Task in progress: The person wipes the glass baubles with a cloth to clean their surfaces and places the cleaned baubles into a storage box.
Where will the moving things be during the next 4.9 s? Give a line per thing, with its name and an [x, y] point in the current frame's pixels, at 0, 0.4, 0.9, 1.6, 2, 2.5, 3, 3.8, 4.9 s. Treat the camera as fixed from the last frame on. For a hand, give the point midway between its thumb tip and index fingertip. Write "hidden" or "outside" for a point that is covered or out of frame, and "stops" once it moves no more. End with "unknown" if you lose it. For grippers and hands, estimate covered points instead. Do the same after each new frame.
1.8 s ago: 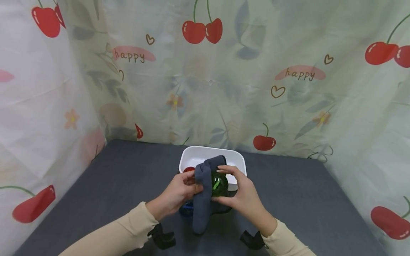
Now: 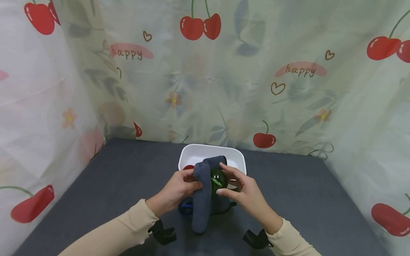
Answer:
green glass bauble: [218, 181] [220, 182] [220, 182] [217, 183] [217, 187] [217, 191] [219, 185] [219, 184] [218, 188]
right hand: [217, 177] [217, 180] [220, 180] [218, 181] [218, 185] [214, 189] [216, 182] [214, 184] [217, 187]

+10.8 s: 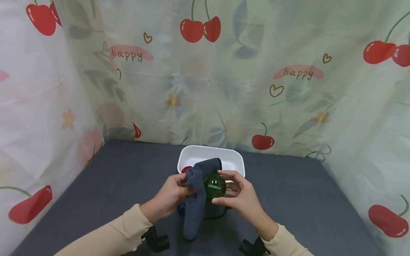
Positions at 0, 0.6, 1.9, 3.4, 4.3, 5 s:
dark gray cloth: [198, 193] [200, 190] [168, 182] [162, 183] [158, 175] [158, 176]
green glass bauble: [215, 187] [217, 185] [222, 176] [217, 174] [206, 175] [206, 175]
left hand: [201, 183] [202, 180] [163, 173] [157, 173] [151, 167] [151, 167]
right hand: [215, 183] [216, 184] [222, 175] [217, 170] [197, 189] [186, 203]

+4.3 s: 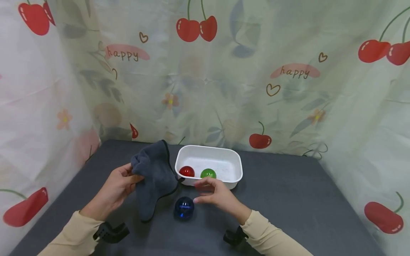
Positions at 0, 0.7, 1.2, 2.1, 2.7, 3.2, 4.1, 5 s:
dark gray cloth: [155, 176] [155, 177] [157, 179] [192, 186] [198, 189] [201, 186] [198, 195] [198, 195]
blue glass bauble: [184, 208] [184, 207] [194, 199] [209, 185] [212, 188] [214, 185] [212, 189] [214, 191]
left hand: [148, 167] [148, 168] [151, 169] [193, 178] [199, 178] [203, 177] [201, 182] [202, 185]
right hand: [195, 189] [184, 202] [194, 195] [208, 180] [207, 186] [210, 183] [208, 187] [210, 189]

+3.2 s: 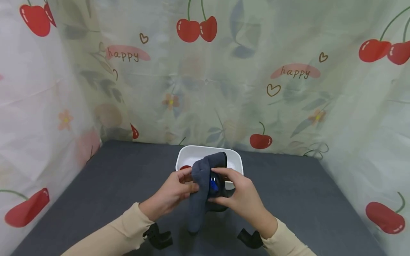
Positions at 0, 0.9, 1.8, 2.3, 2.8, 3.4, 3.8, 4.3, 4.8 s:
dark gray cloth: [201, 186] [199, 195] stops
blue glass bauble: [215, 185] [212, 189] [215, 192] [213, 190] [214, 196] [215, 188] stops
left hand: [204, 177] [202, 182] [202, 185] stops
right hand: [211, 183] [208, 188] [210, 190] [210, 189] [209, 195] [211, 186] [208, 190] stops

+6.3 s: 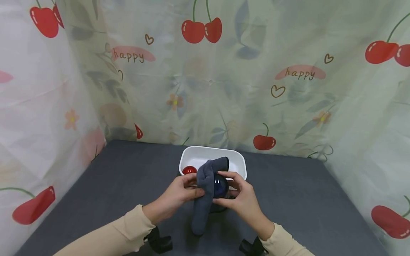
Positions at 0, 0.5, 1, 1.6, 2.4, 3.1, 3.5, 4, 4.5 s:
dark gray cloth: [206, 191] [203, 189] [202, 196] [200, 194] [198, 197] [202, 192] stops
blue glass bauble: [220, 186] [218, 188] [216, 193] [214, 194] [215, 190] [216, 187] [219, 188] stops
left hand: [207, 181] [205, 184] [204, 188] [201, 187] [200, 188] [203, 188] stops
right hand: [215, 184] [214, 187] [211, 191] [209, 191] [210, 189] [213, 185] [214, 184] [215, 186] [215, 188]

